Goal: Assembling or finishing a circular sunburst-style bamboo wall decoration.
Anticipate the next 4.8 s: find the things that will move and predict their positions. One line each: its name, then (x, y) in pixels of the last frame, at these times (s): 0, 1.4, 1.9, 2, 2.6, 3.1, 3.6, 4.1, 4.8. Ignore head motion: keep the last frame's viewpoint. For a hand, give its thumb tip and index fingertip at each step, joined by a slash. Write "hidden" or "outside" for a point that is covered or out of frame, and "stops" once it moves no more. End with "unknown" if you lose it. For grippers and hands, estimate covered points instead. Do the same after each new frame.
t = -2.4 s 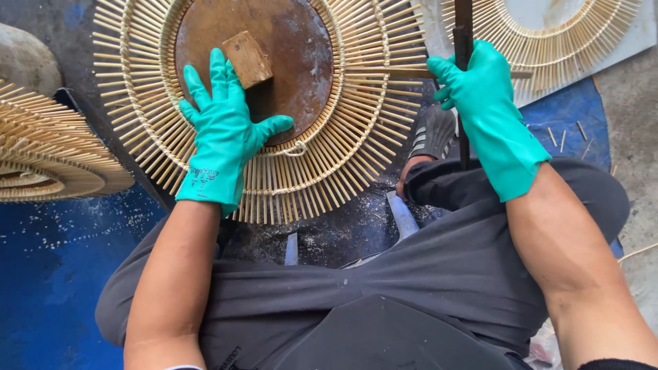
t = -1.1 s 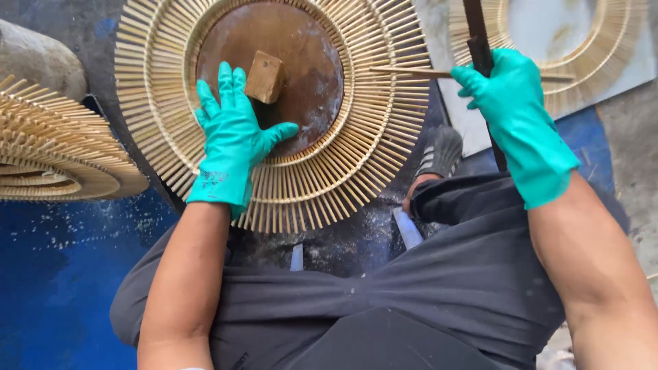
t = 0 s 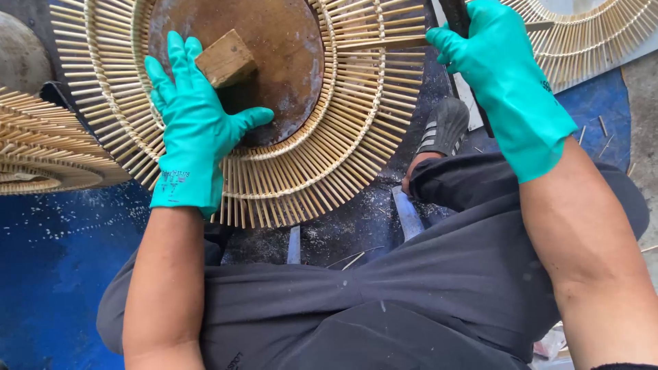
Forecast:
sunburst bamboo ring: (239, 53) (227, 46) (224, 45) (223, 45) (219, 44) (232, 37) (233, 61) (235, 57) (224, 61)
round brown turntable with wooden block: (235, 60) (234, 48) (232, 45) (232, 45) (230, 41) (229, 39) (242, 62) (242, 57) (238, 62)
long dark metal knife: (461, 31) (488, 82) (418, 168) (436, 156) (490, 134) (481, 59) (433, 105) (445, 103) (429, 104)
flat bamboo measuring stick: (440, 37) hidden (307, 150) (326, 151) (369, 136) (442, 76) (443, 73) (445, 71) (444, 68)
left hand: (270, 119)/(175, 36) (236, 97)/(179, 29) unknown
right hand: (433, 33)/(438, 25) outside/(479, 2) (337, 138)/(340, 129) (341, 137)/(333, 135) (399, 123)/(398, 113) (439, 67)/(449, 78) (428, 82)/(438, 81) (439, 62)/(450, 65) (423, 59)/(433, 61)

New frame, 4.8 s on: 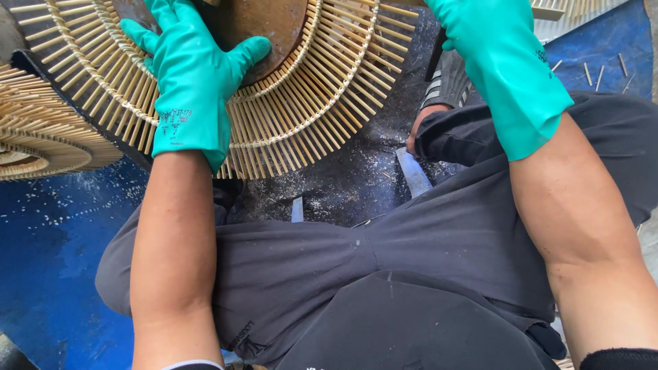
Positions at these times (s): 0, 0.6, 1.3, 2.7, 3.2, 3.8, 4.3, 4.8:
sunburst bamboo ring: (211, 15) (215, 12) (225, 7) (231, 14) (232, 16) (234, 15) (236, 19) (237, 23)
long dark metal knife: (437, 49) (446, 38) outside outside outside outside outside outside
flat bamboo measuring stick: (452, 4) outside (451, 12) (441, 9) (445, 5) (465, 1) (456, 2) (476, 6)
left hand: (264, 47)/outside (252, 55)/outside (255, 71)/outside (263, 61)/outside (263, 58)/outside (245, 85)/outside (264, 79)/outside (250, 92)/(184, 2)
right hand: outside outside (442, 2)/(459, 11) outside/(446, 8) outside/(454, 2) outside outside/(464, 2) outside/(477, 0)

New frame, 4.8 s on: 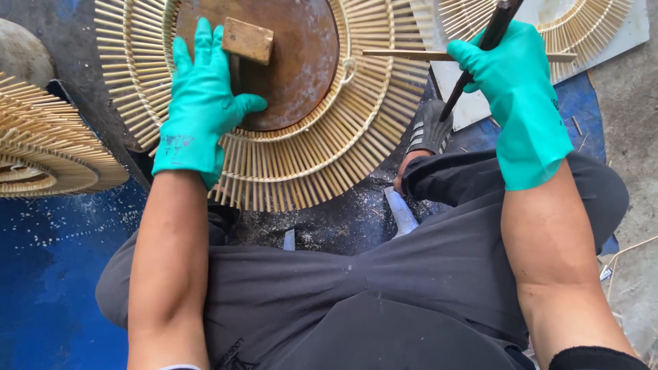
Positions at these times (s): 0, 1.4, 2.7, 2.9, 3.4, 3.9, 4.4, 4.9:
long dark metal knife: (491, 36) (462, 100) (471, 41) (470, 46) (517, 94) (530, 43) (466, 52) (477, 42)
flat bamboo measuring stick: (465, 56) (383, 116) (436, 63) (436, 71) (409, 111) (483, 57) (437, 70) (450, 57)
left hand: (263, 110)/(215, 27) (276, 89)/(230, 18) (285, 118)/(220, 37) (285, 115)/(220, 33) (276, 116)/(225, 34) (274, 113)/(214, 42) (276, 115)/(214, 32) (278, 116)/(199, 37)
right hand: (453, 46)/(465, 51) (402, 87)/(400, 95) (426, 56)/(437, 66) (427, 64)/(439, 74) (419, 92)/(427, 93) (477, 44)/(487, 57) (429, 61)/(443, 72) (443, 47)/(454, 59)

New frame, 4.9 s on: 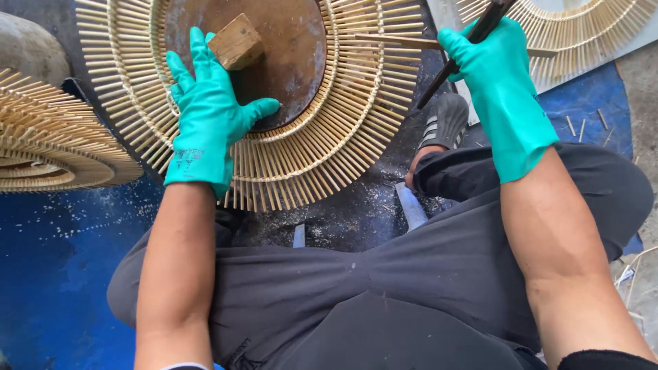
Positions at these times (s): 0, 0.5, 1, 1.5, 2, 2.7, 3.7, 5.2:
sunburst bamboo ring: (249, 49) (243, 48) (244, 42) (230, 38) (234, 59) (229, 43) (215, 21) (217, 14)
round brown turntable with wooden block: (246, 49) (244, 48) (260, 43) (241, 42) (239, 43) (242, 23) (236, 29) (236, 29)
long dark metal knife: (481, 29) (465, 29) (483, 48) (420, 51) (427, 38) (454, 35) hidden (401, 91)
flat bamboo measuring stick: (452, 45) (424, 50) (399, 84) (381, 110) (366, 129) stops
left hand: (276, 110)/(195, 31) (272, 107)/(199, 25) (189, 97)/(143, 85) (161, 93)/(150, 80) (306, 201)/(271, 155) (226, 144)/(198, 130) outside (272, 115)/(228, 67)
right hand: (445, 35)/(457, 47) (428, 40)/(439, 50) (448, 62)/(448, 71) (404, 58)/(405, 69) (405, 39)/(402, 47) (431, 31)/(419, 45) outside outside

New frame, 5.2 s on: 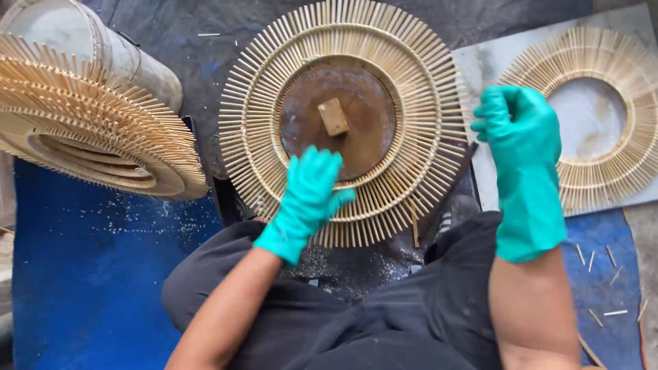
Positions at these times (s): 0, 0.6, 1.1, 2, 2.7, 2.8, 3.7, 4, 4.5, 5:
sunburst bamboo ring: (341, 121) (365, 122) (176, 87) (334, 125) (338, 126) (339, 126) (336, 132) (341, 118) (352, 132) (349, 136)
round brown turntable with wooden block: (337, 119) (337, 119) (337, 119) (337, 119) (341, 129) (340, 131) (332, 129) (335, 118) (340, 131) (339, 139)
long dark metal knife: (452, 185) (452, 185) (452, 185) (452, 185) (452, 185) (452, 185) (452, 185) (452, 185) (452, 185) (475, 163)
left hand: (351, 196)/(335, 155) (323, 190)/(342, 165) (43, 145)/(45, 127) (233, 175)/(234, 168) (349, 122)/(333, 73) (365, 116)/(351, 68) (310, 122)/(304, 89) (354, 183)/(315, 134) (326, 192)/(317, 130) (310, 192)/(284, 145)
right hand: (479, 94)/(480, 99) (525, 119)/(514, 128) (463, 119)/(461, 121) (455, 103)/(460, 107) (383, 131)/(388, 99) (385, 133)/(390, 102) (432, 123)/(436, 112) (504, 113)/(506, 113) (439, 208)/(450, 217) (445, 176)/(440, 179)

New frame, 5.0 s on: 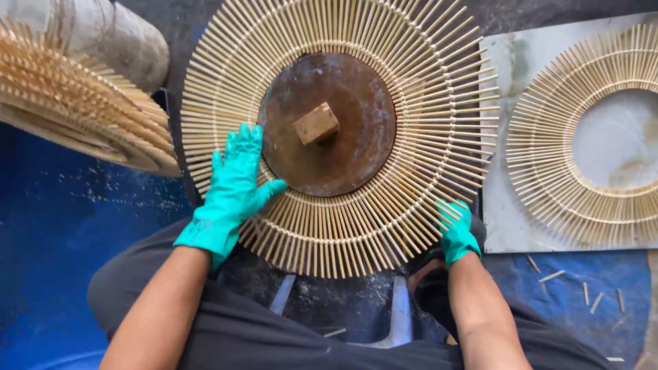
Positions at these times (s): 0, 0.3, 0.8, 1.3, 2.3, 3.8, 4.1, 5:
sunburst bamboo ring: (334, 125) (320, 126) (324, 133) (325, 138) (308, 137) (309, 137) (313, 144) (305, 147)
round brown turntable with wooden block: (327, 124) (325, 122) (340, 126) (336, 123) (324, 113) (325, 115) (329, 122) (322, 124)
long dark metal knife: (480, 181) (506, 159) (489, 137) (468, 253) (429, 304) (430, 299) (439, 303) (421, 314)
left hand: (282, 189)/(253, 131) (275, 183)/(254, 125) (287, 198)/(268, 119) (325, 200)/(304, 141) (346, 198)/(301, 143) (348, 200)/(297, 144) (347, 208)/(300, 145) (357, 208)/(301, 158)
right hand: (450, 174)/(445, 175) (487, 174)/(478, 166) (468, 133)/(484, 142) (475, 219)/(473, 223) (462, 270)/(467, 248) (450, 256)/(453, 240) (455, 252)/(460, 233) (453, 269)/(454, 250)

